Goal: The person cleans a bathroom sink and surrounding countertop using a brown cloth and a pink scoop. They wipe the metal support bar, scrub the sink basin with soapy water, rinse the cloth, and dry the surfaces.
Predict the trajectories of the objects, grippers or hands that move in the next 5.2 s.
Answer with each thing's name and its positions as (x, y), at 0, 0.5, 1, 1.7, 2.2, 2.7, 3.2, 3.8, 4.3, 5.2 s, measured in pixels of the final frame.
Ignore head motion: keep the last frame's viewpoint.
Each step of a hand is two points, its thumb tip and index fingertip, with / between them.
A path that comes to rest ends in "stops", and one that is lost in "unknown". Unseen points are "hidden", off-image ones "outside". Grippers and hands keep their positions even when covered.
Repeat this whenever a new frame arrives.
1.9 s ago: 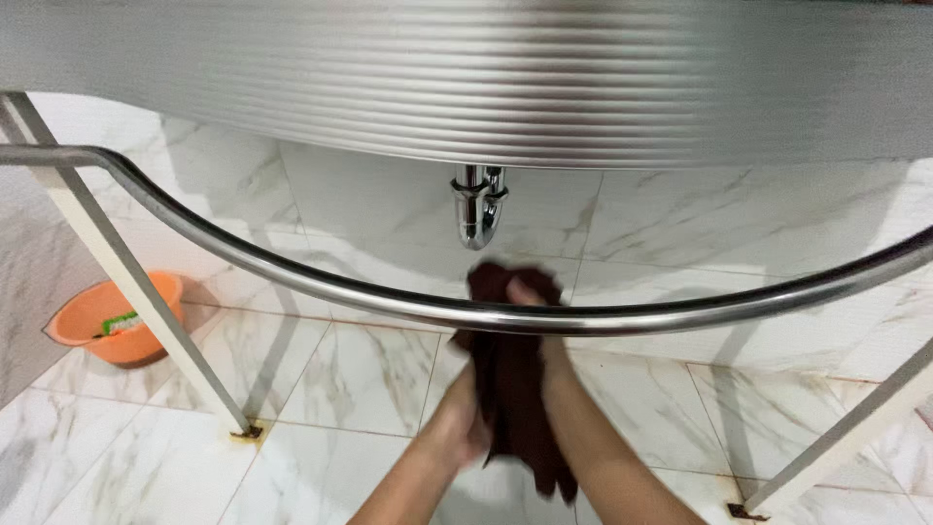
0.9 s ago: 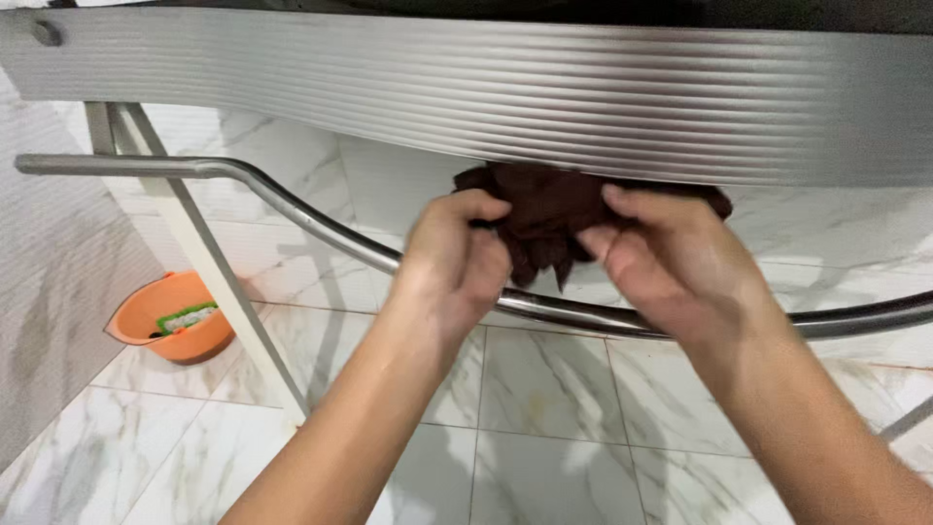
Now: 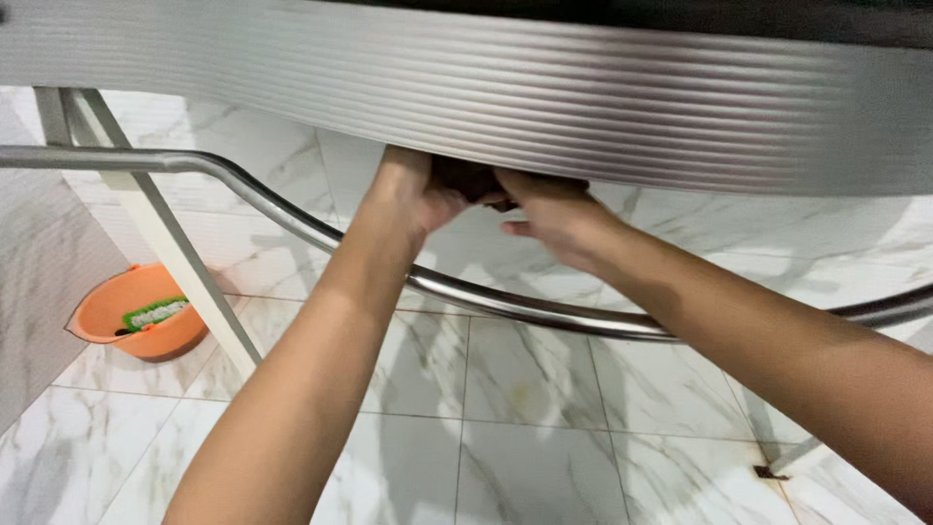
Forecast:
brown cloth: (466, 181) (706, 288) (483, 312) outside outside outside outside (829, 501) outside (848, 229)
left hand: (441, 97)/(491, 114) (585, 267)/(652, 260) (482, 329)/(518, 338) outside outside outside (914, 395)/(895, 349) (789, 509)/(782, 481) outside (819, 382)/(763, 311)
right hand: (501, 161)/(490, 163) (647, 254)/(612, 247) (481, 343)/(494, 313) outside outside outside outside (812, 471)/(826, 464) outside/(777, 521) (731, 201)/(761, 170)

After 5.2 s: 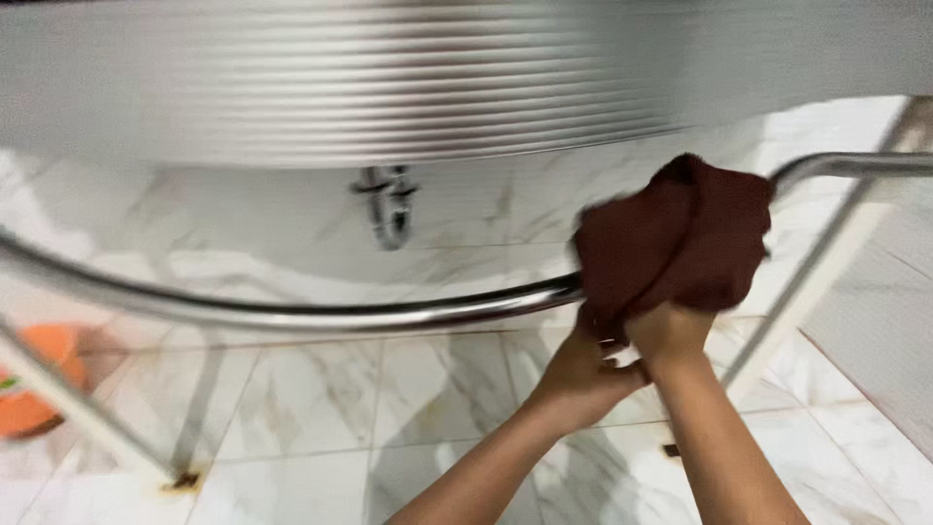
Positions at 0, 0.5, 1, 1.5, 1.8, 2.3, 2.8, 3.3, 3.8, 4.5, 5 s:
brown cloth: (674, 245) (167, 245) outside outside outside outside (485, 297) (415, 324) outside outside outside
left hand: (666, 371)/(626, 313) (205, 380)/(238, 378) outside outside outside outside (480, 254)/(481, 237) (377, 310)/(382, 283) outside outside outside
right hand: (590, 227)/(610, 198) (159, 303)/(174, 289) outside outside outside outside (443, 267)/(462, 230) (374, 370)/(419, 328) outside outside outside

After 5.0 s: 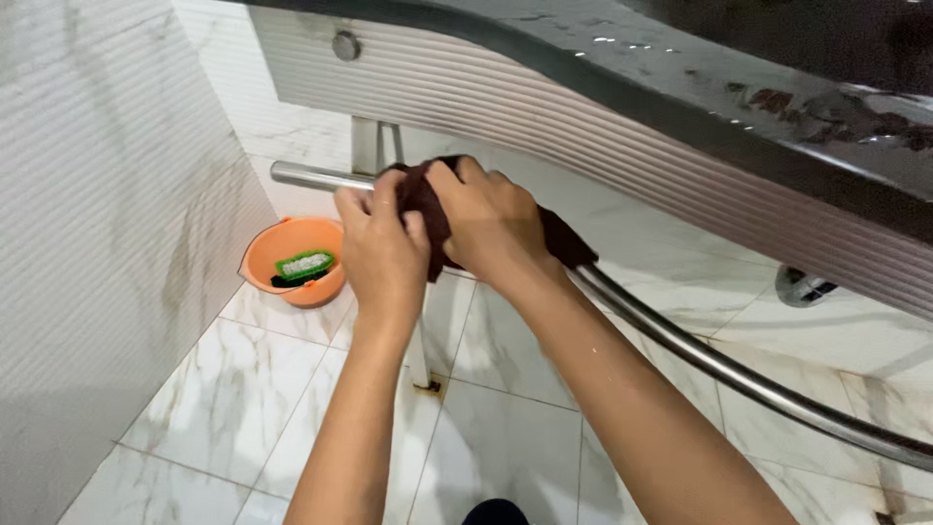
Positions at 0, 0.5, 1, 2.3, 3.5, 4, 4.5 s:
brown cloth: (437, 211) (640, 350) (347, 122) outside outside outside (802, 223)
left hand: (406, 214)/(398, 175) (628, 336)/(619, 315) (353, 74)/outside (877, 12)/(803, 13) outside outside (789, 157)/(744, 107)
right hand: (455, 234)/(441, 183) (626, 381)/(646, 323) (353, 126)/(375, 144) outside outside outside (833, 249)/(806, 224)

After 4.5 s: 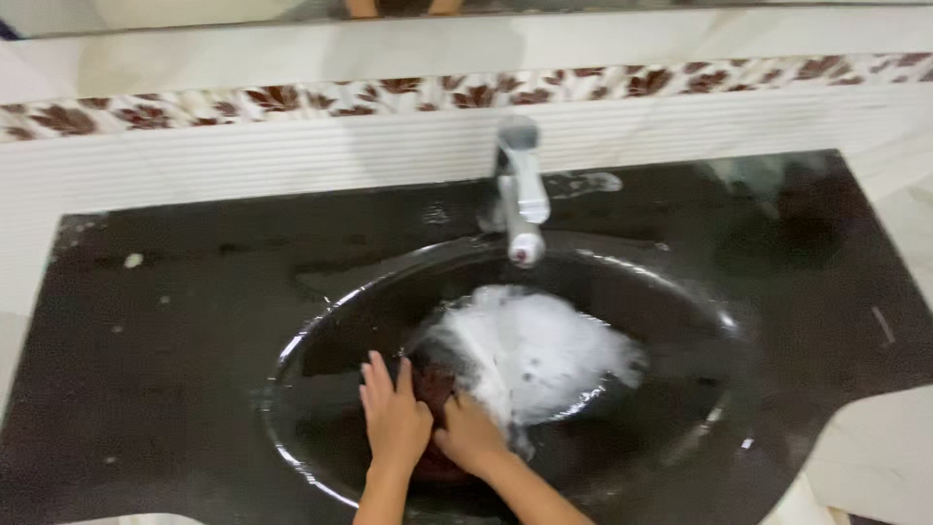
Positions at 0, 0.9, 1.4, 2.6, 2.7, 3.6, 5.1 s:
brown cloth: (436, 408) (670, 251) (605, 343) (609, 273) (606, 266) (768, 233) (270, 505)
black drain plug with chain: hidden hidden (479, 351) (289, 172) (325, 205) stops
left hand: (415, 403)/(400, 360) (493, 372)/(484, 354) (457, 354)/(460, 354) (280, 193)/(264, 186) (317, 213)/(297, 205) (746, 286)/(722, 248) outside
right hand: (437, 438)/(445, 394) (674, 259)/(705, 227) (605, 377)/(612, 332) (599, 295)/(611, 259) (597, 276)/(620, 241) (777, 215)/(792, 187) outside

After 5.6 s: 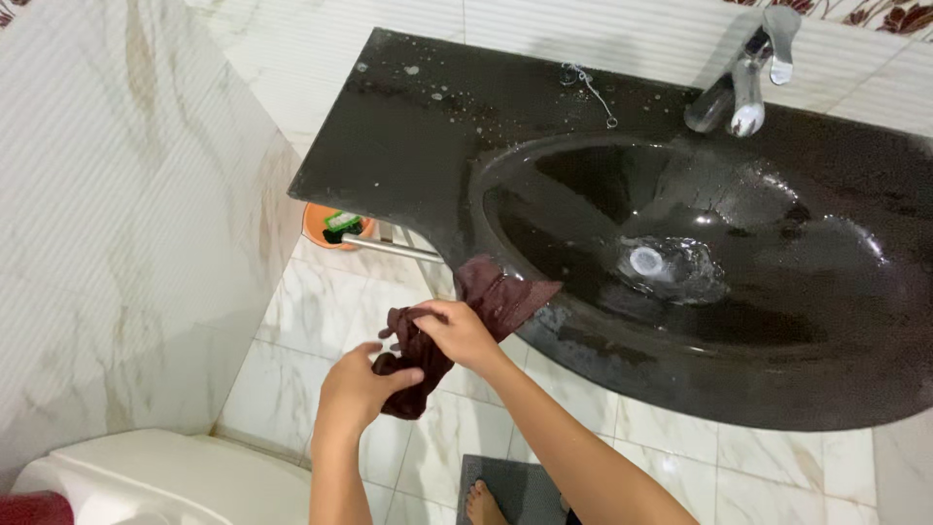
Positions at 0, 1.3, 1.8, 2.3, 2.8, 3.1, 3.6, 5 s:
brown cloth: (445, 332) (447, 392) (460, 372) (424, 373) (424, 367) (415, 349) (443, 365) outside
left hand: (419, 373)/(380, 347) (412, 379)/(440, 393) (421, 358)/(468, 363) (378, 382)/(440, 341) (445, 356)/(445, 362) (396, 339)/(429, 343) (467, 356)/(467, 361) outside
right hand: (419, 319)/(410, 316) (423, 443)/(409, 428) (467, 320)/(466, 311) (432, 306)/(416, 300) (387, 337)/(405, 333) (441, 266)/(360, 291) (396, 329)/(410, 331) outside

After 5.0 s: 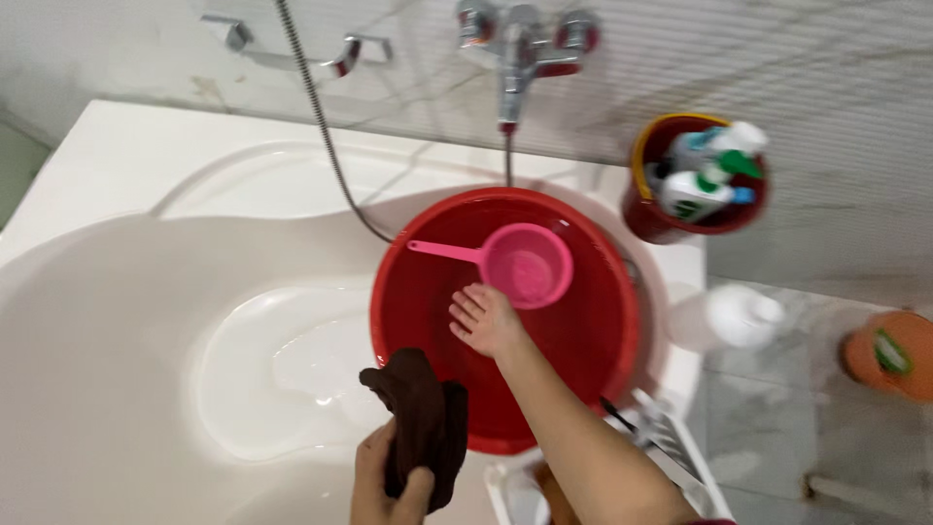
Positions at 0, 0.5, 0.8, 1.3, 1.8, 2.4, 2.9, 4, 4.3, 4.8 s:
brown cloth: (420, 423) (362, 417) (371, 396) (584, 362) outside outside outside outside outside outside
pink plastic scoop: (523, 265) (503, 263) (508, 260) (761, 308) outside outside outside outside outside outside
left hand: (420, 472)/(404, 420) (344, 458)/(331, 411) (356, 436)/(341, 385) (575, 381)/(566, 311) outside outside outside outside outside outside
right hand: (476, 282)/(462, 286) (482, 281)/(472, 288) (500, 281)/(493, 289) (751, 393)/(758, 420) outside outside outside outside outside outside

